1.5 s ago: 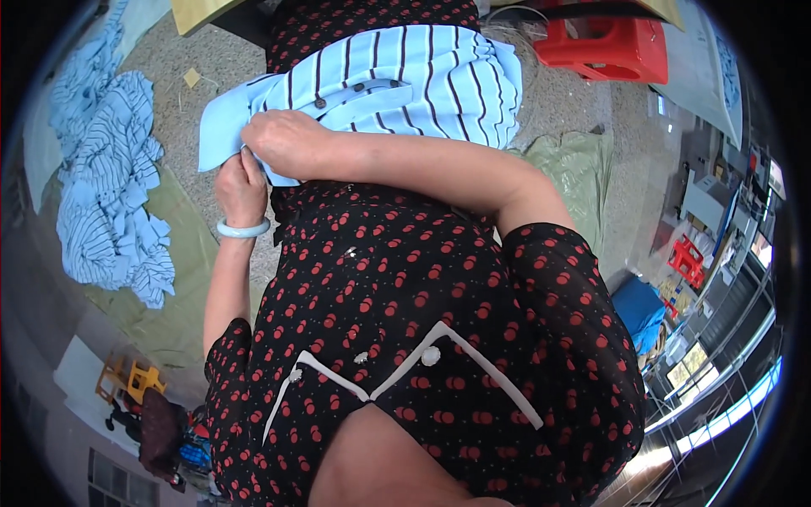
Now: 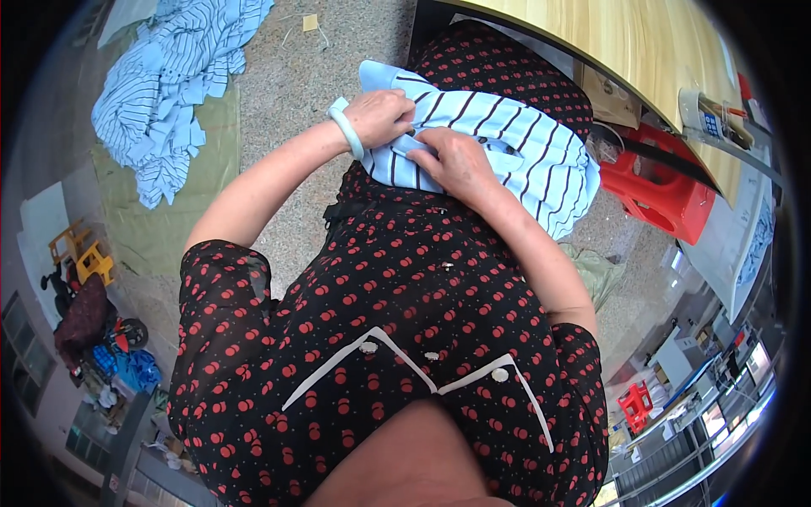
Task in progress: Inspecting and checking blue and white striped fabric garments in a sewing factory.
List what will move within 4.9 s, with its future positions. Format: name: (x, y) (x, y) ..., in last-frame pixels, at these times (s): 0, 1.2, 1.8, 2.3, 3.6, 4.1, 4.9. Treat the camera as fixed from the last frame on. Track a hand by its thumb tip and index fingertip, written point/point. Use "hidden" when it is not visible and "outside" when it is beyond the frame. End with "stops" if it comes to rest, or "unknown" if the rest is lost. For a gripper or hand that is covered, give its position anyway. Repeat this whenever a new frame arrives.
left hand: (408, 125)/(402, 117) (420, 121)/(403, 126) (412, 128)/(402, 123) (407, 125)/(402, 122) (396, 136)/(393, 131) (441, 132)/(437, 118) (449, 123)/(437, 122)
right hand: (416, 154)/(423, 146) (425, 135)/(425, 126) (427, 133)/(426, 122) (427, 132)/(425, 125) (456, 152)/(456, 141) (455, 157)/(459, 153) (461, 142)/(458, 135)

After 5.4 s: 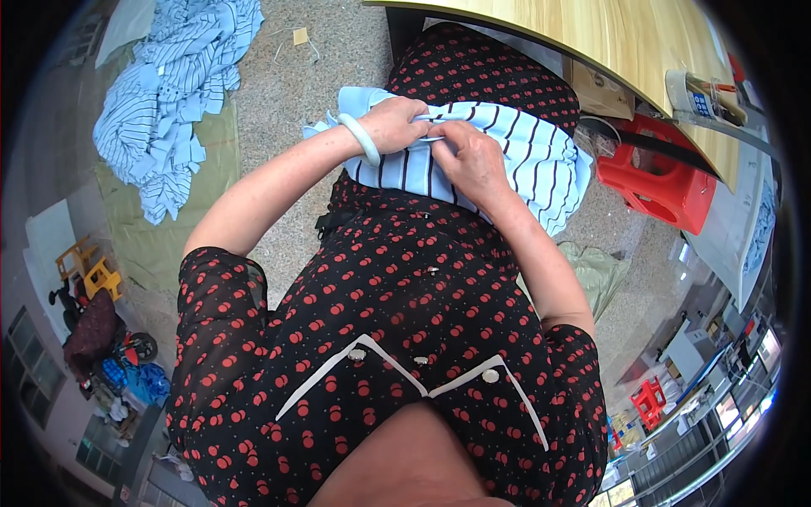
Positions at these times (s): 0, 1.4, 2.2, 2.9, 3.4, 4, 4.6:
left hand: (428, 129)/(422, 127) (422, 134)/(413, 133) (405, 147)/(398, 144) (455, 147)/(455, 133) (456, 147)/(450, 141) (464, 144)/(455, 135) (463, 137)/(455, 142)
right hand: (441, 144)/(438, 137) (443, 140)/(439, 131) (461, 162)/(461, 150) (462, 166)/(465, 165) (470, 160)/(466, 155) (474, 156)/(471, 148) (475, 149)/(475, 139)

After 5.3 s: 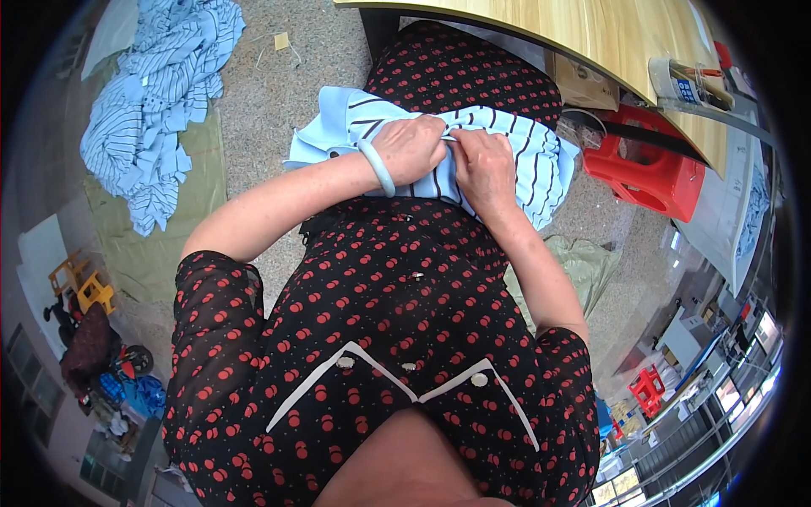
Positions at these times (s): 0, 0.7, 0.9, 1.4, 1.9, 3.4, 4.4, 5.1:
left hand: (438, 144)/(429, 138) (430, 135)/(424, 135) (427, 137)/(421, 137) (423, 144)/(415, 143) (385, 149)/(382, 148) (457, 144)/(461, 141) (467, 134)/(457, 139) (458, 143)/(450, 136)
right hand: (456, 145)/(455, 137) (456, 148)/(450, 134) (454, 148)/(447, 135) (449, 145)/(446, 138) (445, 168)/(442, 154) (472, 152)/(466, 144) (475, 147)/(473, 139) (470, 142)/(462, 133)

